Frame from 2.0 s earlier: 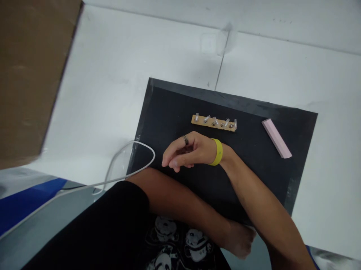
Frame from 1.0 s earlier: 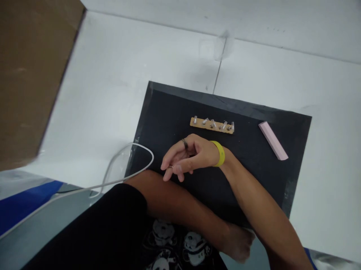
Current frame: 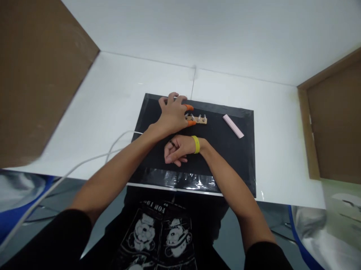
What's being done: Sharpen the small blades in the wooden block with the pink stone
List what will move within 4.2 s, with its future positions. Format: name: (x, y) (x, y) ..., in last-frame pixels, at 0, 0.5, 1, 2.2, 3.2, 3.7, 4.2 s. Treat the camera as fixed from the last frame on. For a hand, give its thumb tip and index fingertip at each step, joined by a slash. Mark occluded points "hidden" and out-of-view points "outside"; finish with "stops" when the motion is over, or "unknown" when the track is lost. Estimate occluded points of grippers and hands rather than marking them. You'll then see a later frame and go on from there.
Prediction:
small clear blade on a metal base: (192, 122) (193, 130) (194, 137) (196, 141) (191, 136) stops
left hand: (193, 122)/(191, 113) (192, 121)/(196, 124) (197, 140)/(196, 140) (199, 144)/(197, 132) (193, 139)/(191, 129) (193, 138)/(192, 136) (193, 138)/(192, 136)
right hand: (166, 167)/(168, 164) (166, 170)/(167, 167) (168, 206)/(170, 196) (172, 213)/(172, 198) (169, 208)/(172, 199) (171, 211)/(172, 198) (169, 203)/(170, 199)

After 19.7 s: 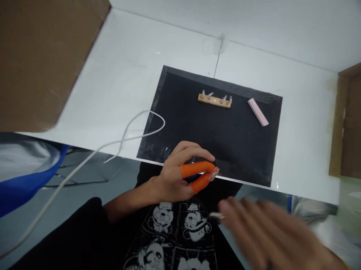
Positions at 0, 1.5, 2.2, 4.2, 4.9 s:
small clear blade on a metal base: (215, 174) (221, 98) (221, 97) hidden (221, 103)
thin white stick tool: (216, 216) (221, 126) (177, 144) (179, 131) (180, 132)
left hand: (212, 169)/(214, 167) (217, 100)/(218, 100) (221, 99)/(216, 86) unknown
right hand: (238, 206)/(226, 198) (221, 131)/(221, 129) (181, 141)/(180, 143) (182, 133)/(183, 133) (184, 133)/(183, 133)

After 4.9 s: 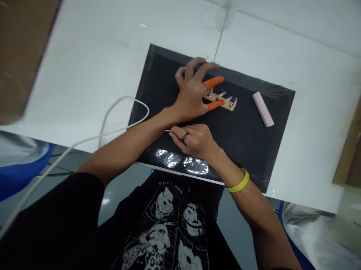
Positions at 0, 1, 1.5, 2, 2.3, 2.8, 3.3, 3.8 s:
thin white stick tool: (168, 131) (170, 133) hidden hidden hidden hidden hidden (130, 179)
left hand: (225, 104)/(226, 85) (233, 100)/(228, 77) (210, 72)/(203, 42) (157, 71)/(209, 63) (130, 36)/(200, 46) outside unknown
right hand: (171, 134)/(173, 132) (169, 135)/(176, 136) (183, 126)/(185, 127) (190, 120)/(192, 118) (190, 119)/(193, 119) (185, 124)/(186, 124) (133, 178)/(142, 178) (131, 186)/(139, 189)

